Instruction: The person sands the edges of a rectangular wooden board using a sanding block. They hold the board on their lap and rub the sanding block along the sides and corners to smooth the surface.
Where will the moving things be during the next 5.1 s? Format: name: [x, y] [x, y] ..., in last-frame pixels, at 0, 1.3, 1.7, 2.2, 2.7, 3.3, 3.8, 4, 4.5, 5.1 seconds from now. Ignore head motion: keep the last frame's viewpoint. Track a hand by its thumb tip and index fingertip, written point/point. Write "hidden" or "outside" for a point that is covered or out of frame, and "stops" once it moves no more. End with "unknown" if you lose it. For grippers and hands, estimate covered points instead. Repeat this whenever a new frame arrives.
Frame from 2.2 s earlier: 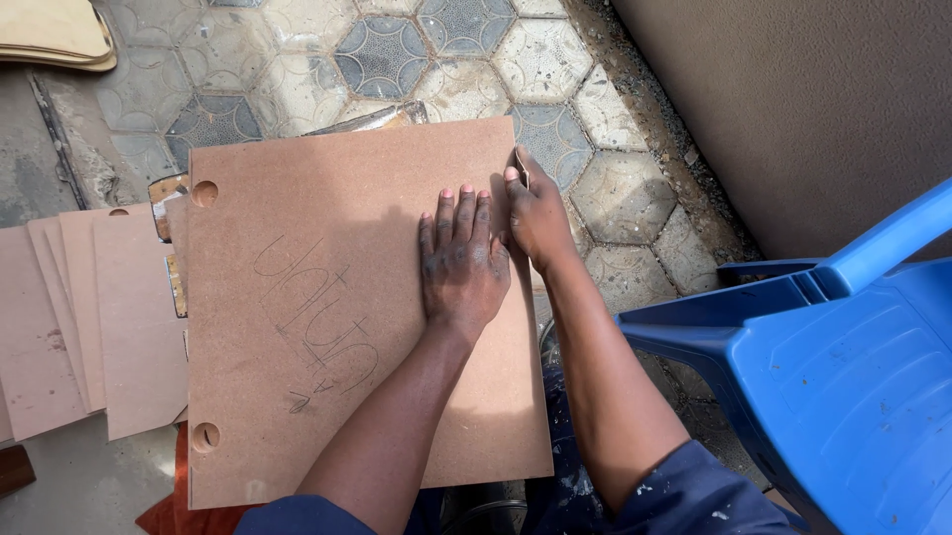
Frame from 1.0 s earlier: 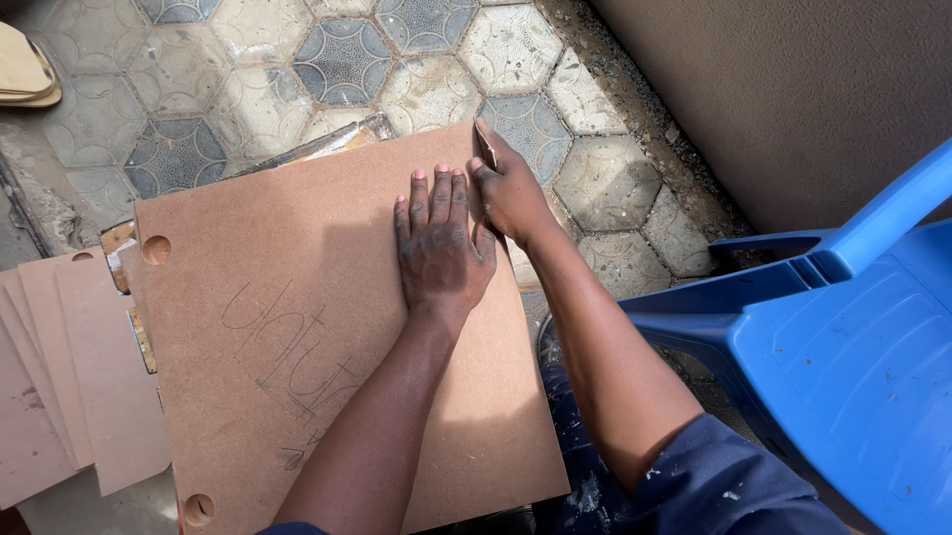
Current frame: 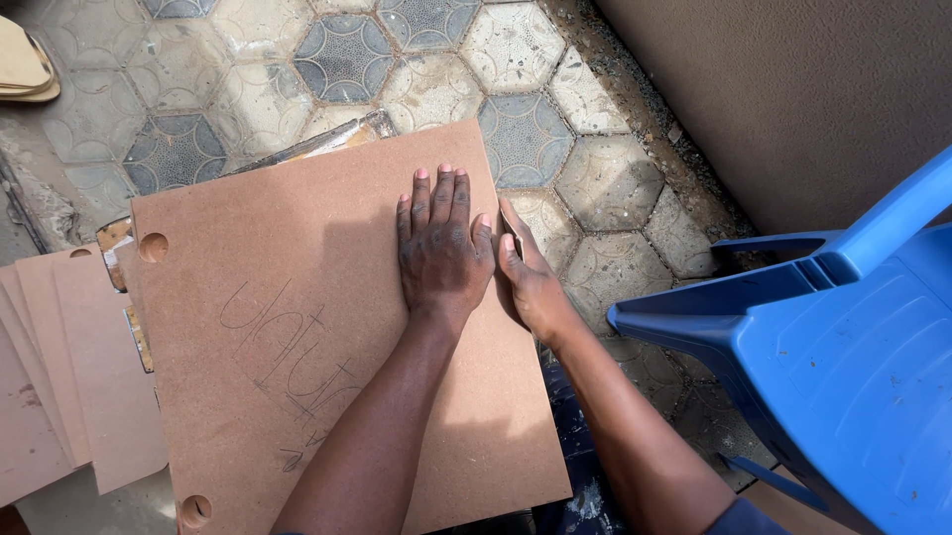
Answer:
folded sandpaper with teal backing: [509, 238] [514, 241] [512, 244] [492, 188] [481, 145] [502, 188] [476, 143] [520, 278] [513, 262] [525, 304]
left hand: [482, 217]/[461, 175] [473, 210]/[462, 177] [468, 200]/[463, 181] [469, 199]/[448, 166] [457, 209]/[450, 170] [456, 225]/[449, 168] [446, 225]/[443, 171] [453, 227]/[449, 174] [453, 225]/[445, 173] [488, 282]/[469, 238]
right hand: [504, 226]/[505, 189] [502, 250]/[503, 211] [500, 250]/[502, 207] [479, 189]/[477, 160] [467, 123]/[460, 120] [482, 118]/[466, 158] [462, 143]/[464, 118] [510, 281]/[506, 249] [511, 279]/[500, 228] [510, 304]/[507, 262]

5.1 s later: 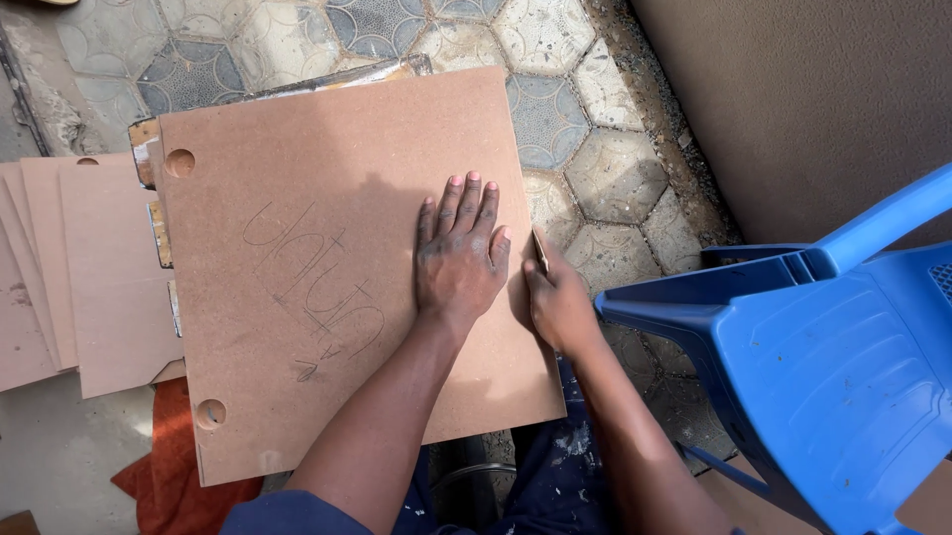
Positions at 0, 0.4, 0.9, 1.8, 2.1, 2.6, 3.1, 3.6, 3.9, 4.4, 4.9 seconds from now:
large brown fibreboard panel with two holes: [357, 273] [358, 258] [358, 250] [365, 236] [363, 232] [360, 232] [364, 240] [368, 234] [366, 228] [363, 219] [353, 221]
folded sandpaper with teal backing: [540, 253] [539, 240] [534, 230] [542, 236] [534, 253] [534, 232] [552, 294] [549, 318] [564, 333] [571, 302] [575, 309]
left hand: [508, 228]/[495, 186] [508, 219]/[493, 176] [521, 249]/[501, 195] [521, 220]/[493, 178] [518, 218]/[492, 173] [519, 218]/[495, 174] [530, 272]/[512, 226] [532, 264]/[510, 220] [532, 250]/[508, 207] [517, 241]/[504, 202] [498, 222]/[499, 198]
right hand: [527, 249]/[528, 212] [531, 239]/[533, 213] [528, 213]/[525, 202] [536, 179]/[501, 199] [534, 231]/[530, 227] [535, 200]/[524, 203] [529, 260]/[496, 266] [541, 263]/[505, 278] [566, 263]/[529, 282] [534, 252]/[545, 235] [503, 318]/[517, 266]

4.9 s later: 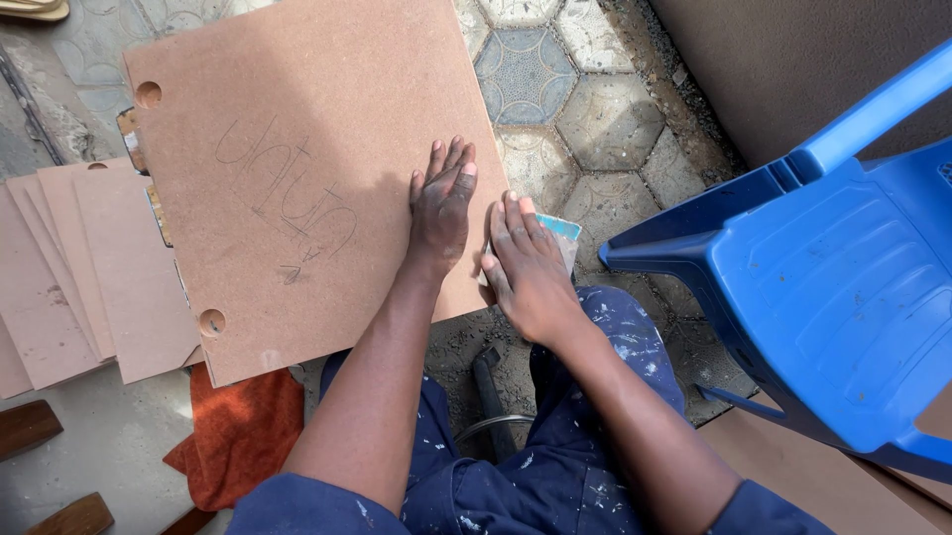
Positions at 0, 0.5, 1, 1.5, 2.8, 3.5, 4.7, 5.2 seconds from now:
folded sandpaper with teal backing: [553, 241] [506, 219] [533, 244] [539, 272] [518, 231] [534, 260] [545, 257] [534, 237]
left hand: [469, 163]/[472, 143] [481, 166]/[477, 144] [501, 196]/[490, 156] [502, 183]/[491, 150] [500, 181]/[492, 147] [498, 179]/[490, 146] [505, 284]/[514, 196] [509, 286]/[514, 199]
right hand: [482, 255]/[494, 206] [518, 194]/[531, 183] [518, 184]/[475, 211] [511, 207]/[484, 224] [522, 256]/[525, 222] [536, 278]/[532, 252] [531, 205]/[515, 217] [529, 193]/[518, 193]

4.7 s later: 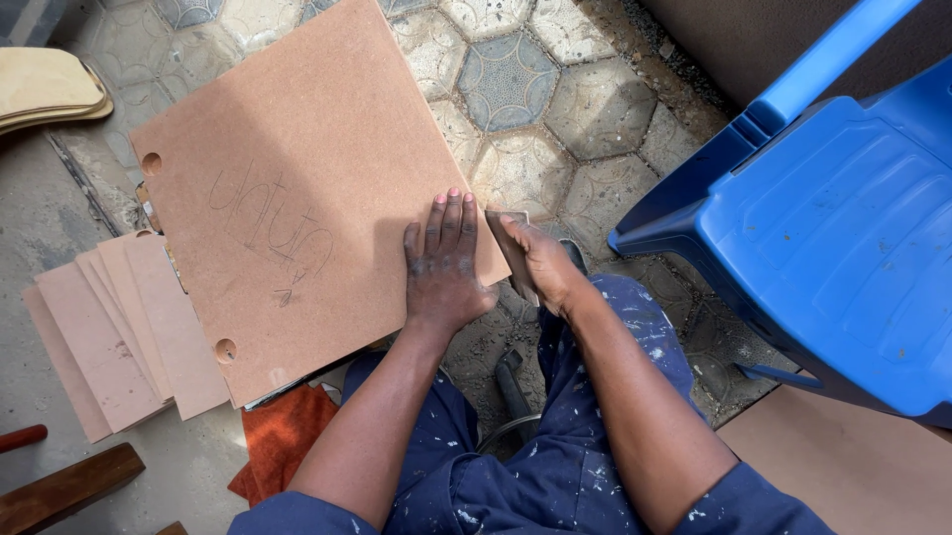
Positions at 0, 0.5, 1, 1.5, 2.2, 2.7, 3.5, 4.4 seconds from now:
folded sandpaper with teal backing: [512, 253] [497, 235] [517, 272] [519, 264] [515, 235] [514, 231] [508, 228] [472, 165]
left hand: [483, 284]/[472, 199] [486, 286]/[474, 202] [483, 282]/[471, 196] [483, 276]/[471, 195] [479, 277]/[466, 192] [480, 274]/[466, 190] [489, 262]/[467, 188] [484, 269]/[466, 192]
right hand: [487, 205]/[478, 219] [477, 193]/[480, 196] [494, 211]/[460, 225] [479, 198]/[449, 235] [503, 230]/[508, 236] [502, 236]/[495, 238] [499, 243]/[501, 257] [464, 180]/[469, 193]

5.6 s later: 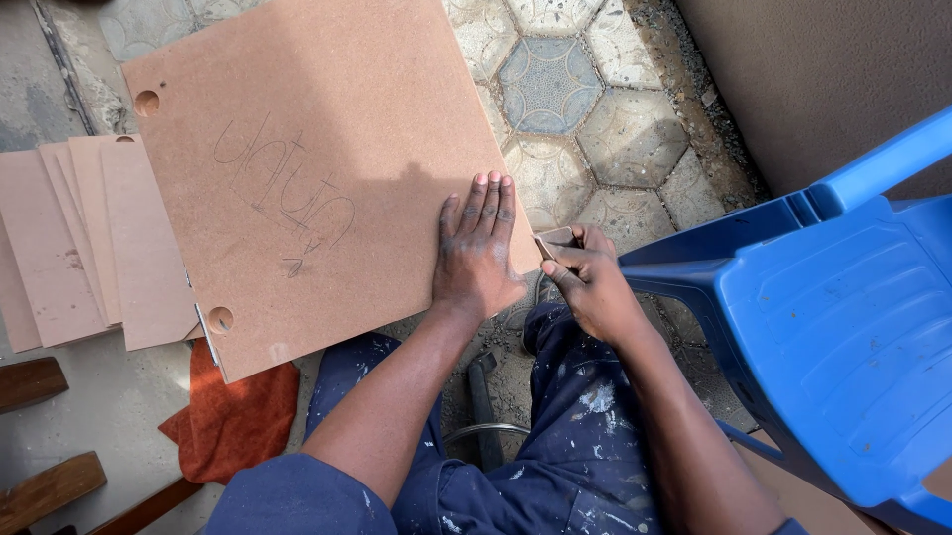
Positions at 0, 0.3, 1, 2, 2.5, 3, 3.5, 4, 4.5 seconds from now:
large brown fibreboard panel with two holes: [330, 172] [336, 171] [324, 172] [338, 163] [312, 187] [307, 177] [317, 192] [374, 184] [361, 261]
folded sandpaper with teal backing: [550, 242] [532, 195] [543, 226] [479, 263] [421, 304] [450, 282] [476, 265] [547, 231] [538, 191]
left hand: [506, 269]/[509, 181] [508, 265]/[508, 178] [510, 261]/[508, 174] [470, 261]/[481, 237] [328, 330]/[300, 302] [377, 298]/[375, 247] [420, 287]/[390, 236] [494, 284]/[485, 248] [492, 250]/[489, 230]
right hand: [544, 260]/[535, 258] [523, 206]/[522, 219] [541, 244]/[532, 246] [452, 287]/[475, 244] [361, 329]/[369, 294] [400, 314]/[395, 273] [450, 308]/[407, 265] [507, 267]/[488, 231] [508, 225]/[494, 182]

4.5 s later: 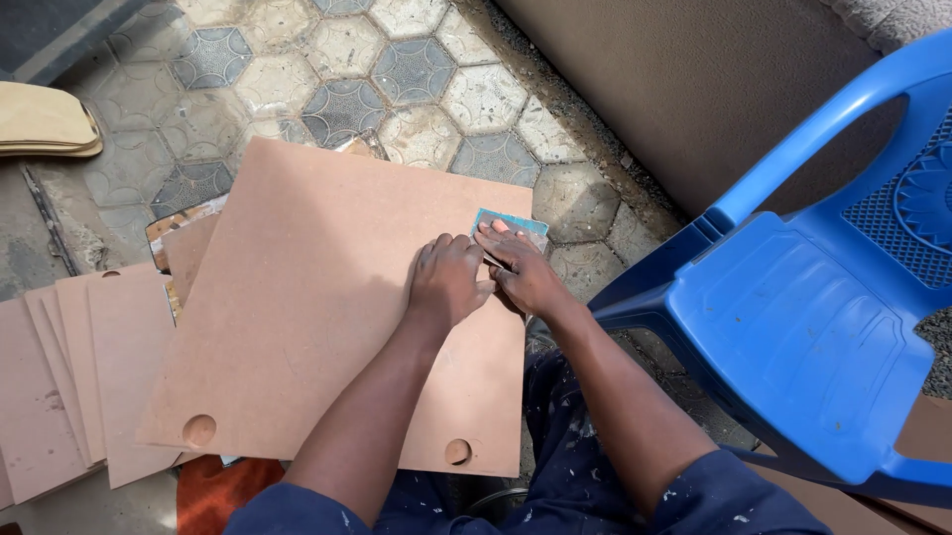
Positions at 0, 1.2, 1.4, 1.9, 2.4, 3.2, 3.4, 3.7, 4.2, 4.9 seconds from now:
large brown fibreboard panel with two holes: [364, 305] [351, 312] [348, 309] [353, 300] [353, 311] stops
folded sandpaper with teal backing: [513, 232] [512, 222] [512, 223] [519, 182] [515, 228] [522, 215] [520, 225] [522, 214] [515, 190] [515, 172]
left hand: [480, 285]/[475, 269] [482, 224]/[466, 209] [491, 176]/[477, 169] [499, 162]/[485, 186] [491, 161]/[479, 192] stops
right hand: [491, 262]/[476, 228] [507, 239]/[500, 223] [502, 233]/[511, 216] [521, 180]/[527, 184] [496, 204]/[512, 211] [506, 204]/[492, 203] [521, 203]/[502, 205] [514, 203]/[506, 225] [515, 194]/[508, 205] [508, 170]/[504, 166]

